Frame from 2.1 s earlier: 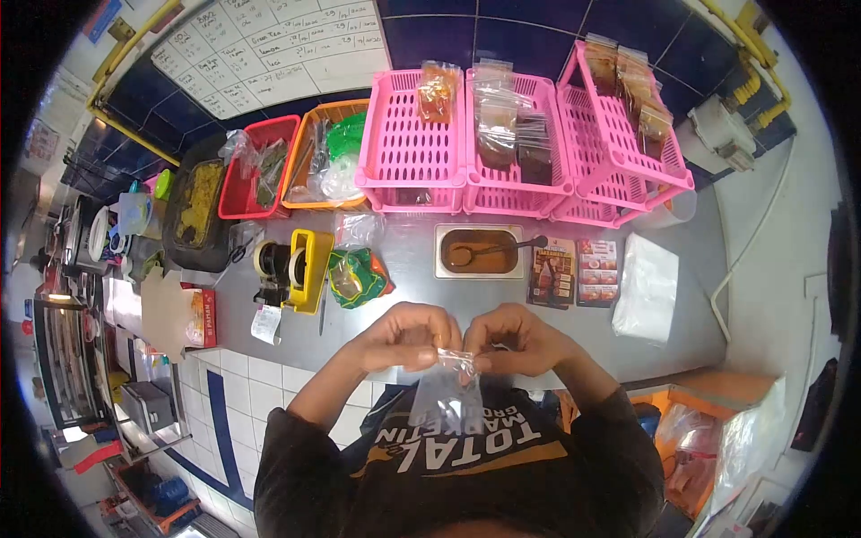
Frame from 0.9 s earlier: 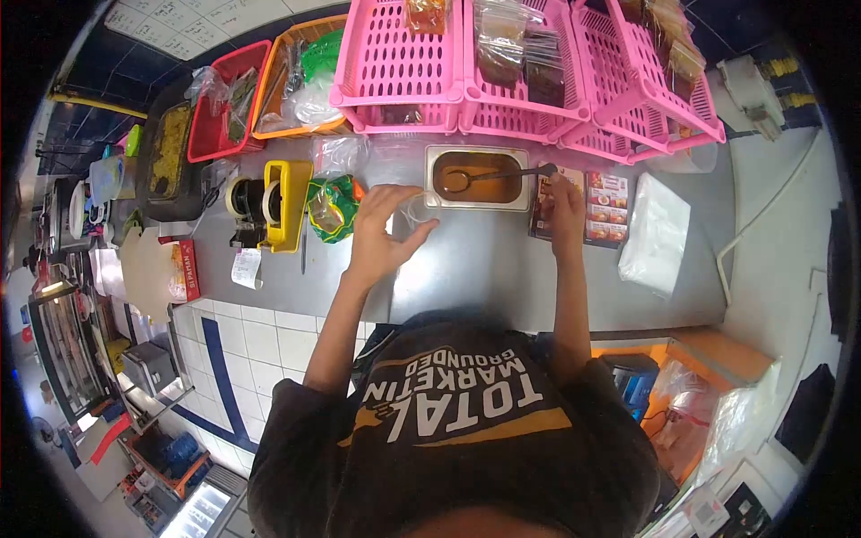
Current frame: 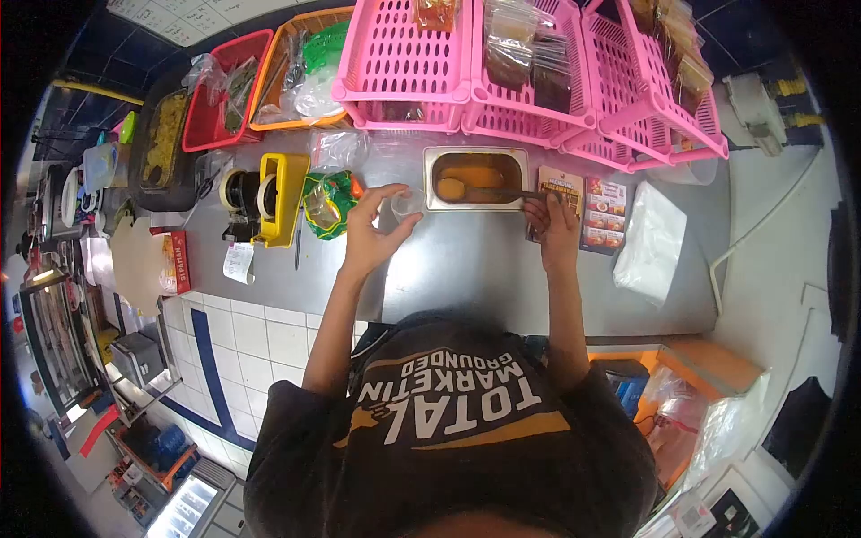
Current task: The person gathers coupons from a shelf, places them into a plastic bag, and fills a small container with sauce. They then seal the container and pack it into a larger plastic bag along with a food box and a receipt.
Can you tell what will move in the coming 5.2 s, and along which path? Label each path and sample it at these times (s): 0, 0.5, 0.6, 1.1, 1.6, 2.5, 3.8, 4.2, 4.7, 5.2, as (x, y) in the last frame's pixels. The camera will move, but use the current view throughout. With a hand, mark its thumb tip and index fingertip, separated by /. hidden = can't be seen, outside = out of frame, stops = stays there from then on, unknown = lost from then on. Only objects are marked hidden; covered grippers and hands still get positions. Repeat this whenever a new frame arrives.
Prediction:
small clear plastic sauce bag: (402, 204) (436, 175) (439, 173) (440, 176) (441, 176) (403, 171) (431, 160) (432, 167) (436, 244) (421, 296)
black ladle: (492, 192) (534, 156) (533, 155) (528, 163) (512, 189) (482, 195) (522, 168) (539, 167) (512, 188) (512, 188)
left hand: (416, 217)/(404, 190) (451, 185)/(440, 156) (457, 184)/(443, 154) (461, 183)/(445, 151) (461, 181)/(445, 155) (418, 178)/(407, 157) (453, 165)/(433, 131) (443, 170)/(426, 139) (444, 245)/(429, 215) (406, 301)/(417, 292)
right hand: (553, 195)/(543, 195) (613, 180)/(599, 176) (622, 177)/(606, 172) (630, 185)/(612, 172) (601, 218)/(591, 201) (528, 202)/(519, 197) (632, 211)/(613, 188) (620, 199)/(605, 192) (464, 261)/(464, 250) (430, 296)/(425, 296)

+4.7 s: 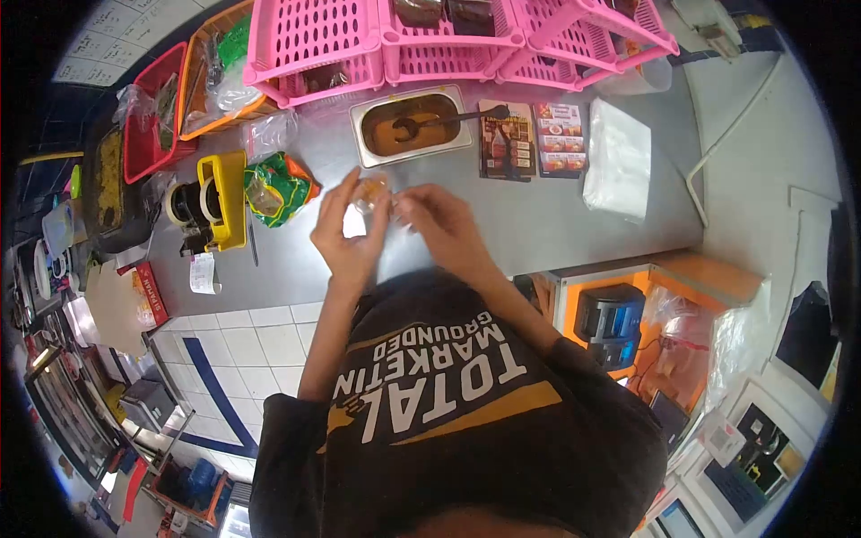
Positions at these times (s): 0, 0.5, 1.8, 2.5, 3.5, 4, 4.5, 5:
small clear plastic sauce bag: (373, 196) (373, 256) (236, 398) (153, 358) (124, 346) (121, 314) (119, 302) (118, 302)
white and red chicken box: (132, 299) (132, 299) (132, 299) (132, 299) (132, 299) (139, 303) (154, 306) (138, 316)
white and red chicken box: hidden hidden hidden (110, 321) (110, 321) (113, 309) (121, 301) (124, 297)
left hand: (381, 196)/(356, 168) (358, 265)/(370, 254) (211, 439)/(209, 438) (132, 393)/(131, 391) (102, 370)/(101, 370) (97, 332)/(100, 335) (100, 316)/(95, 312) (117, 298)/(124, 291)
right hand: (406, 207)/(406, 197) (383, 255)/(379, 256) (211, 434)/(205, 426) (125, 392)/(123, 388) (97, 364)/(95, 362) (134, 274)/(136, 268) (171, 296)/(175, 290) (145, 281)/(143, 271)

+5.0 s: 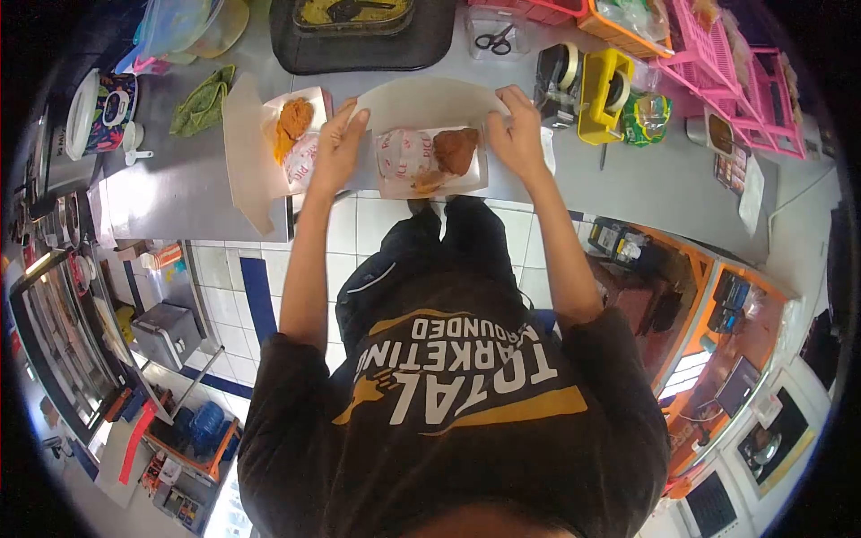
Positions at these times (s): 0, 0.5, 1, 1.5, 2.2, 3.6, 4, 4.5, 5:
white and red chicken box: (429, 157) (429, 150) (430, 155) (437, 157) (434, 156) (443, 151) (444, 146) (447, 142) (446, 137)
left hand: (365, 113)/(377, 110) (375, 86)/(381, 86) (385, 160)/(379, 134) (369, 139)/(372, 137) (380, 160)/(380, 137) (421, 185)/(441, 141) (439, 179)/(462, 145) (444, 176)/(463, 140) (451, 167)/(464, 125)
right hand: (496, 109)/(490, 95) (482, 81)/(480, 78) (483, 158)/(486, 133) (501, 128)/(487, 128) (483, 149)/(480, 140) (483, 185)/(485, 164) (574, 120)/(577, 119) (571, 119)/(565, 121) (503, 157)/(497, 158)

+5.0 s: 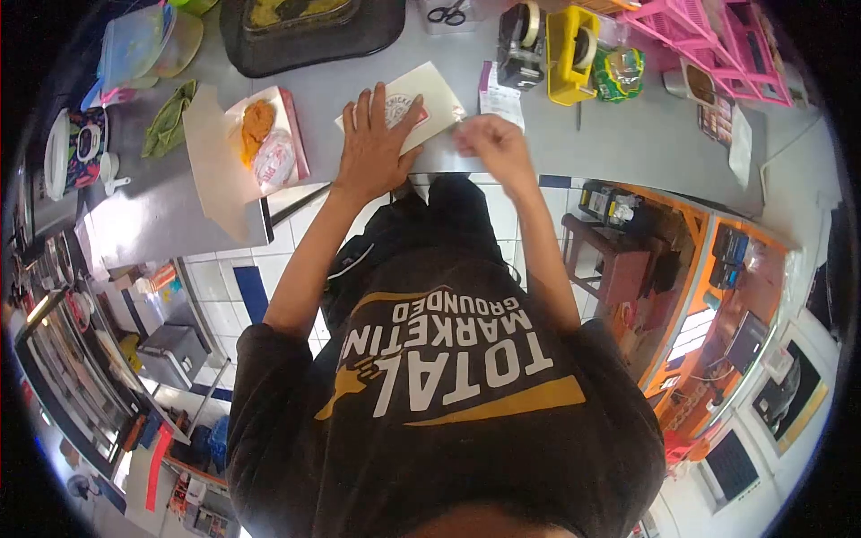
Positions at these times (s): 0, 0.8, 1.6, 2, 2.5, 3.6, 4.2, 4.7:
white and red chicken box: (401, 113) (403, 113) (546, 142) (637, 156) stops
white and red chicken box: (266, 141) (266, 141) (264, 142) (321, 157) (392, 131) (389, 117) (398, 121) (395, 126)
left hand: (416, 145)/(423, 99) (414, 147)/(421, 100) (283, 177)/(283, 189) (307, 210)/(300, 191) (316, 102)/(310, 88) (335, 121)/(341, 103) (332, 117)/(341, 117) (347, 140)/(338, 115)
right hand: (468, 127)/(463, 128) (438, 153)/(434, 139) (552, 182)/(581, 135) (627, 173)/(664, 149) (462, 86)/(468, 72) (456, 101)/(450, 81) (467, 85)/(458, 103) (449, 116)/(444, 103)

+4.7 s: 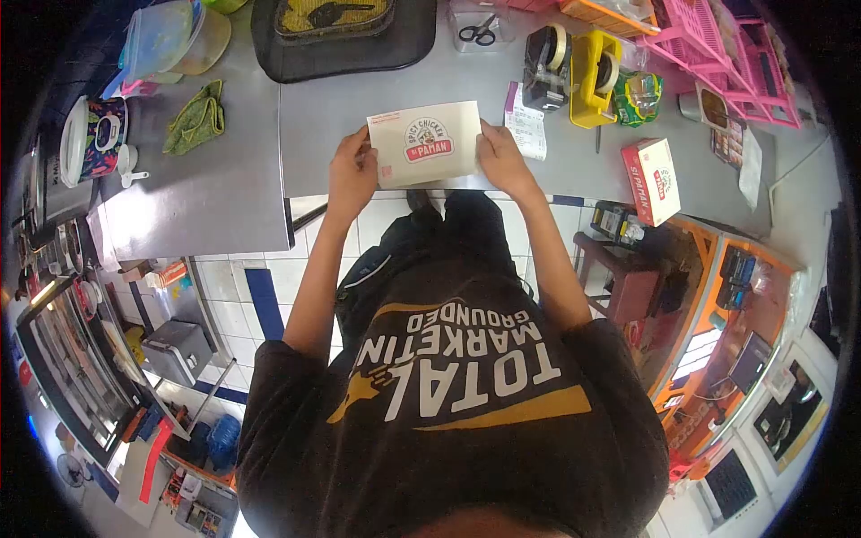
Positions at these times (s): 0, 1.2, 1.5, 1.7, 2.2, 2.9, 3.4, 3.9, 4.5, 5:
white and red chicken box: (425, 143) (431, 135) (434, 133) (431, 129) (437, 123) (438, 118) (437, 117) (430, 123) stops
pen: (597, 140) (597, 140) (597, 140) (597, 140) (597, 140) (597, 140) (597, 140) (602, 130) (562, 139) (564, 140)
left hand: (377, 152)/(368, 127) (414, 174)/(434, 132) (429, 170)/(450, 133) (430, 167)/(451, 133) (439, 162)/(454, 123) (449, 152)/(455, 114) (450, 152)/(454, 114) (520, 173)/(511, 130) (508, 166)/(490, 154) (508, 166)/(490, 154)
right hand: (478, 136)/(472, 122) (483, 150)/(489, 136) (492, 155)/(493, 137) (563, 101)/(567, 98) (560, 102)/(554, 100) (461, 151)/(460, 154) (462, 152)/(463, 148) (603, 133)/(609, 133) (542, 134)/(549, 132) (541, 135)/(551, 134)

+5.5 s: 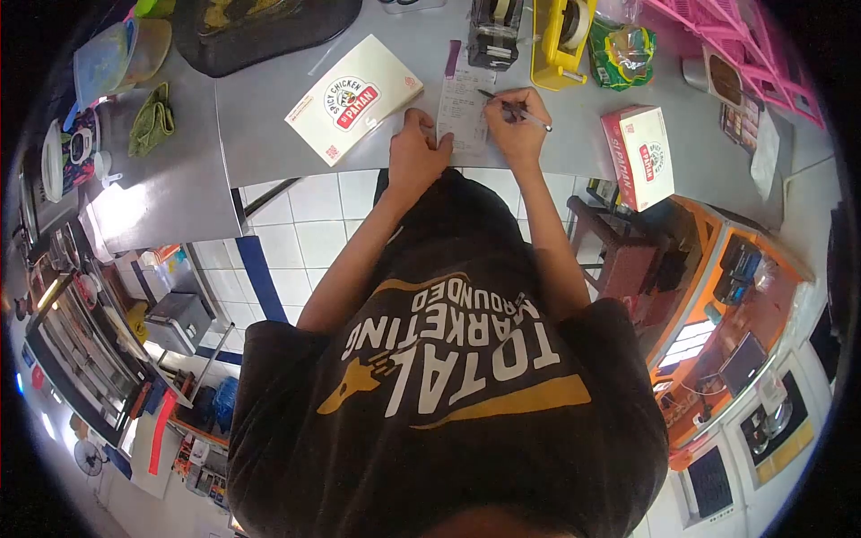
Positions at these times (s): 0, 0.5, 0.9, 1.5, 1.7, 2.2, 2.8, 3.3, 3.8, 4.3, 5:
pen: (515, 109) (514, 113) (513, 113) (511, 126) (512, 128) (512, 132) (511, 132) (532, 135) (567, 94) (546, 87) (546, 87)
left hand: (450, 139)/(430, 128) (450, 139)/(430, 127) (449, 139)/(429, 127) (448, 139)/(427, 127) (449, 137)/(427, 126) (449, 140)/(428, 128) (448, 137)/(428, 125) (446, 138)/(426, 125) (446, 143)/(430, 124) (437, 156)/(401, 160) (507, 217)/(481, 231)
right hand: (491, 101)/(502, 100) (491, 104)/(501, 104) (490, 108)/(501, 106) (485, 120)/(496, 118) (487, 122)/(498, 121) (487, 125)/(498, 124) (485, 128)/(497, 128) (508, 129)/(518, 125) (579, 97)/(596, 89) (771, 154)/(771, 151) (756, 137)/(756, 142)

